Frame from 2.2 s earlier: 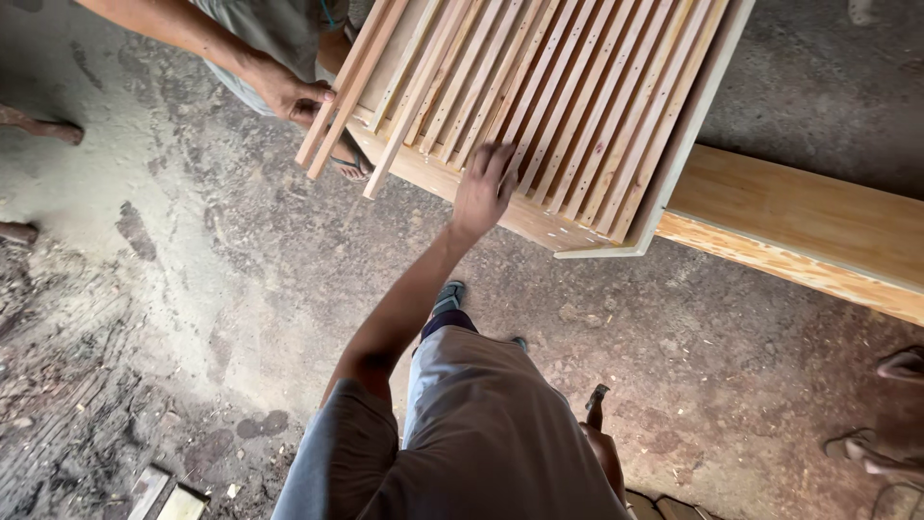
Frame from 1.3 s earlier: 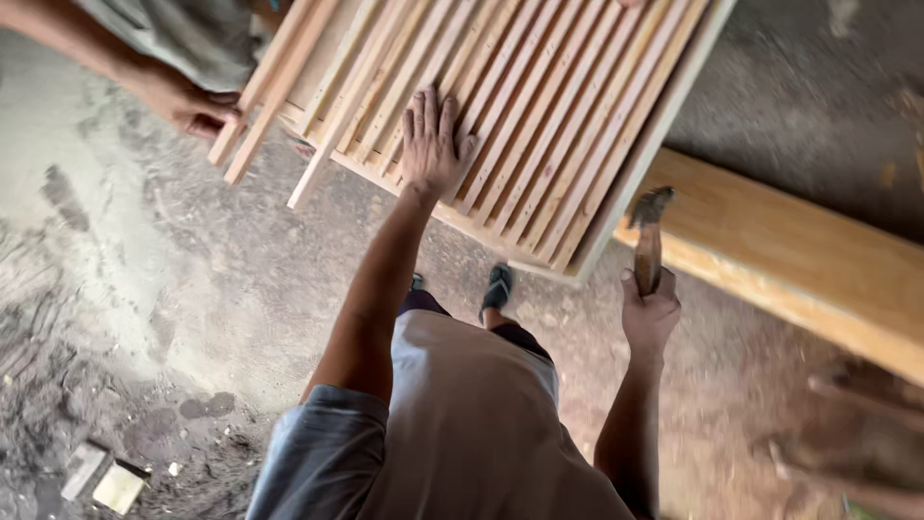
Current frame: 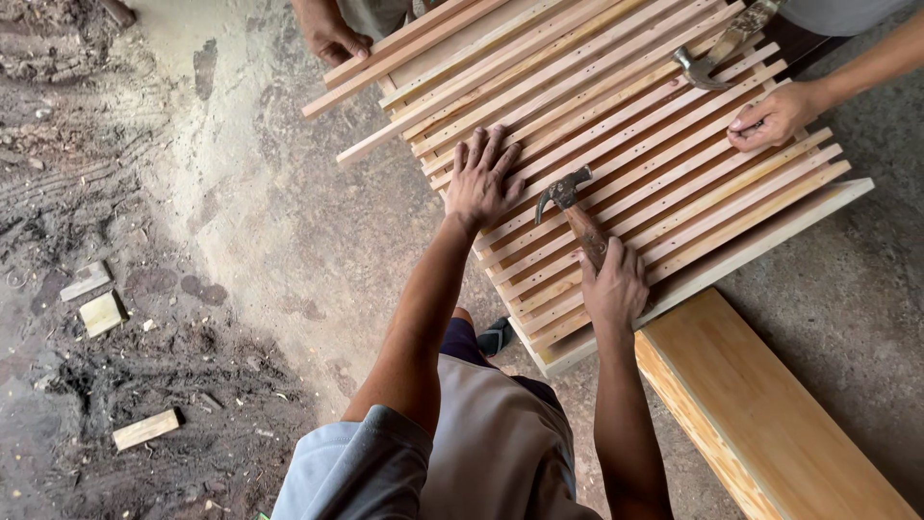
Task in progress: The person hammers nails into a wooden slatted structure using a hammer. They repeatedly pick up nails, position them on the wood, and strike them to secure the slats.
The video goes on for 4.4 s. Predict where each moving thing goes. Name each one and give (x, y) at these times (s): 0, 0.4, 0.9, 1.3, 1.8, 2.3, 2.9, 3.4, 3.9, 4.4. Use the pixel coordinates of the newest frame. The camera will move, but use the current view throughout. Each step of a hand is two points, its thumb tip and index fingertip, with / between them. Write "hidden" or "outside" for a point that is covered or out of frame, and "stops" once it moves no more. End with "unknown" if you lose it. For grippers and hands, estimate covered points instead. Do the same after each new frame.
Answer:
claw hammer with wooden handle: (580, 222) (574, 210) (574, 210) (572, 208) (578, 212) (579, 216) (574, 226) (664, 283) (810, 448) (836, 390)
left hand: (524, 177)/(517, 140) (516, 172)/(506, 135) (515, 174)/(505, 139) (514, 173)/(503, 140) (519, 174)/(511, 139) (522, 177)/(514, 138) (521, 188)/(511, 149) (529, 202)/(511, 157) (568, 265)/(563, 239) (859, 407)/(840, 388)
right hand: (581, 258)/(611, 239) (579, 245)/(607, 227) (579, 245)/(608, 223) (577, 244)/(607, 221) (581, 248)/(611, 228) (580, 249)/(613, 232) (579, 260)/(610, 240) (648, 316)/(672, 306) (767, 455)/(780, 457) (799, 464)/(845, 442)

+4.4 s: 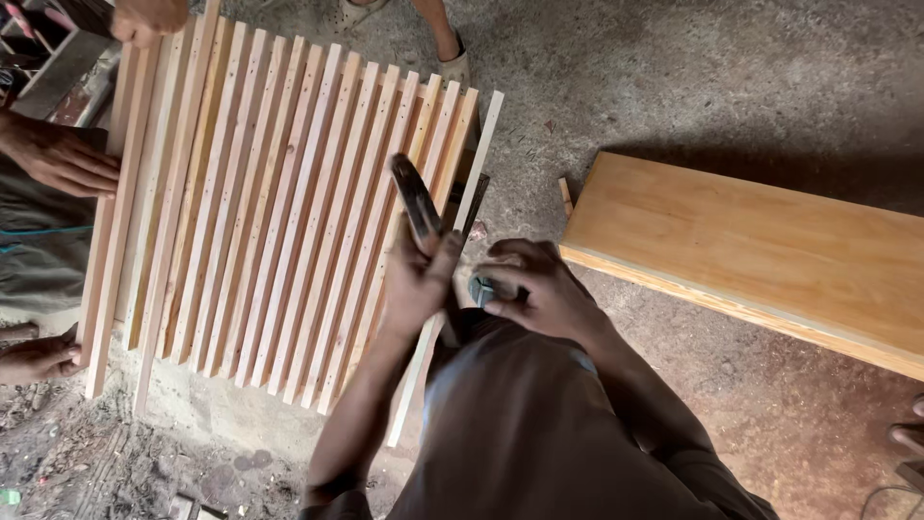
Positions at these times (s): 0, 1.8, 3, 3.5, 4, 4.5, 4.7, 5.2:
claw hammer with wooden handle: (430, 243) hidden (310, 407) (369, 376) (361, 363) (393, 208) (408, 157) (447, 153)
thin metal nail punch: hidden hidden (510, 259) (373, 356) (324, 382) (289, 429) (323, 383) (333, 300)
left hand: (452, 240)/(441, 236) (309, 456)/(260, 448) (331, 406)/(312, 421) (388, 386)/(371, 388) (343, 344)/(340, 345) (316, 404)/(283, 431) (337, 368)/(328, 367) (346, 287)/(345, 288)

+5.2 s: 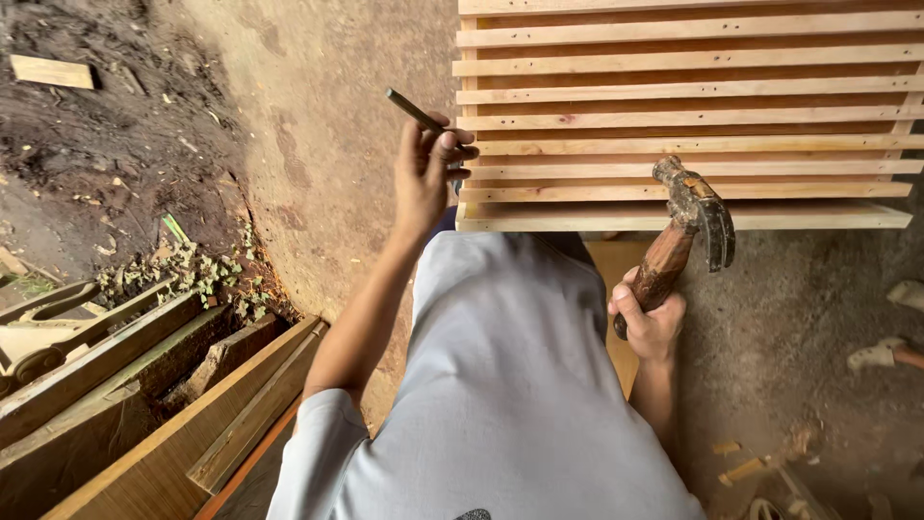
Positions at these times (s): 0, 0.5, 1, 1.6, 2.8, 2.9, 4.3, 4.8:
claw hammer with wooden handle: (671, 246) (664, 182) (626, 176) (605, 166) (595, 175) (567, 152) (564, 147) (556, 147)
thin metal nail punch: (422, 116) (452, 75) (488, 52) (505, 69) (524, 80) (523, 79) (511, 62) (479, 39)
left hand: (450, 137)/(447, 125) (482, 94)/(476, 77) (487, 70)/(487, 59) (485, 84)/(495, 68) (490, 90)/(519, 62) (488, 91)/(516, 62) (490, 70)/(509, 48) (481, 70)/(508, 49)
right hand: (620, 289)/(623, 285) (618, 227)/(623, 224) (562, 220)/(573, 213) (552, 212)/(572, 201) (558, 204)/(598, 183) (557, 211)/(588, 208) (538, 202)/(570, 198) (546, 204)/(571, 203)

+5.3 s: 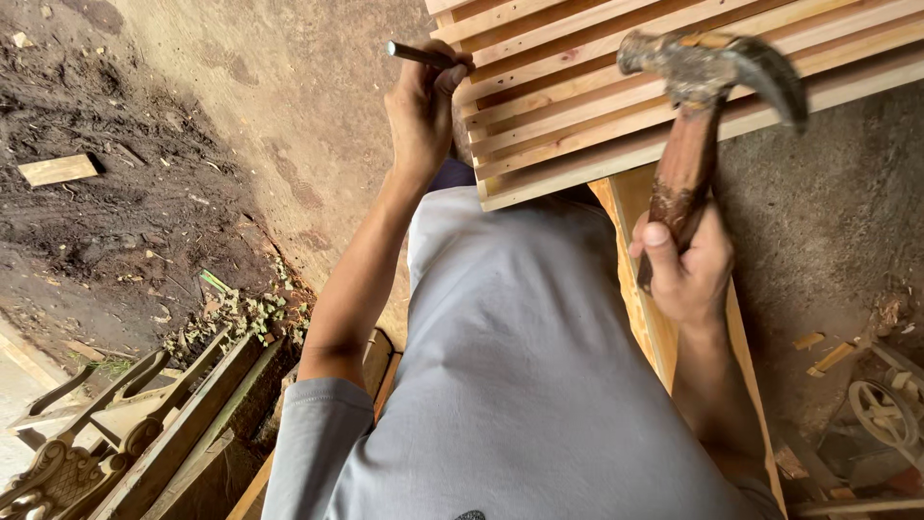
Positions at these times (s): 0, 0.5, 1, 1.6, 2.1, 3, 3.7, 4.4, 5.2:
claw hammer with wooden handle: (690, 144) (653, 148) (627, 147) (584, 132) (616, 142) (643, 125) (686, 153) (602, 131) (717, 135)
thin metal nail punch: (424, 56) (477, 37) (497, 42) (498, 52) (500, 60) (504, 27) (511, 36) (487, 31) (459, 26)
left hand: (458, 66)/(453, 58) (488, 51)/(488, 43) (493, 61)/(495, 48) (488, 70)/(500, 33) (483, 64)/(496, 39) (500, 45)/(503, 33) (502, 47)/(511, 20) (491, 61)/(514, 29) (483, 38)/(486, 32)
right hand: (654, 225)/(661, 219) (625, 225)/(644, 220) (605, 222)/(636, 202) (591, 203)/(624, 188) (603, 207)/(638, 190) (618, 204)/(654, 183) (644, 233)/(690, 201) (601, 203)/(635, 194) (667, 211)/(688, 210)

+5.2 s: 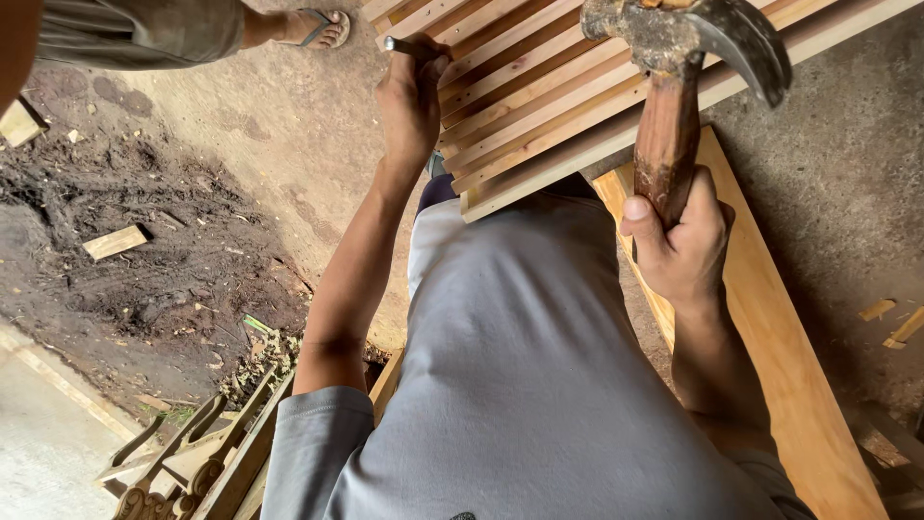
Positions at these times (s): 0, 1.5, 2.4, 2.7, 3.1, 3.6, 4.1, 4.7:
claw hammer with wooden handle: (668, 116) (610, 163) (702, 127) (652, 122) (604, 114) (587, 93) (534, 86) (538, 89)
thin metal nail punch: (413, 49) (464, 46) (341, 42) (356, 125) (342, 128) (339, 100) (290, 146) (308, 130)
left hand: (438, 56)/(438, 51) (457, 67)/(465, 36) (390, 49)/(381, 37) (386, 120)/(379, 113) (374, 125)/(365, 116) (370, 94)/(367, 88) (319, 134)/(315, 129) (333, 123)/(332, 119)
right hand: (628, 198)/(657, 195) (562, 198)/(599, 149) (664, 202)/(676, 201) (635, 198)/(653, 195) (596, 190)/(614, 183) (578, 177)/(597, 170) (549, 166)/(571, 155) (543, 172)/(562, 160)

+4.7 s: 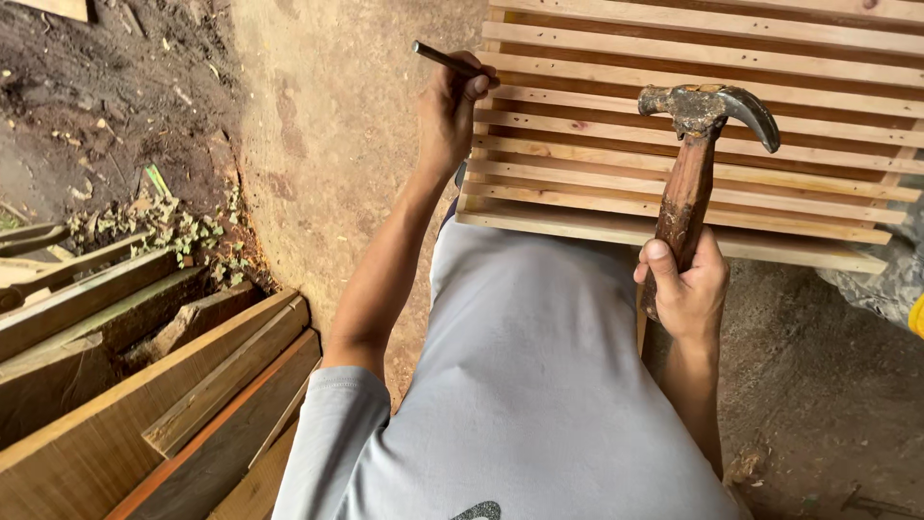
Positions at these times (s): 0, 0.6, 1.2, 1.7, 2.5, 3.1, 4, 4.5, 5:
claw hammer with wooden handle: (690, 176) (684, 162) (666, 160) (661, 147) (651, 129) (606, 103) (701, 120) (668, 127) (657, 139)
thin metal nail punch: (452, 62) (520, 34) (525, 33) (526, 31) (538, 40) (532, 38) (524, 35) (538, 45) (521, 34)
left hand: (481, 74)/(481, 69) (525, 53)/(525, 48) (531, 55)/(528, 47) (527, 56)/(529, 46) (527, 61)/(536, 51) (521, 67)/(534, 51) (526, 59)/(535, 46) (531, 59)/(535, 52) (528, 55)/(538, 42)
right hand: (654, 242)/(660, 239) (649, 234)/(656, 236) (634, 228)/(649, 227) (631, 220)/(646, 220) (625, 207)/(647, 202) (603, 175)/(632, 174) (660, 198)/(686, 198) (640, 205)/(670, 196) (635, 200)/(662, 192)

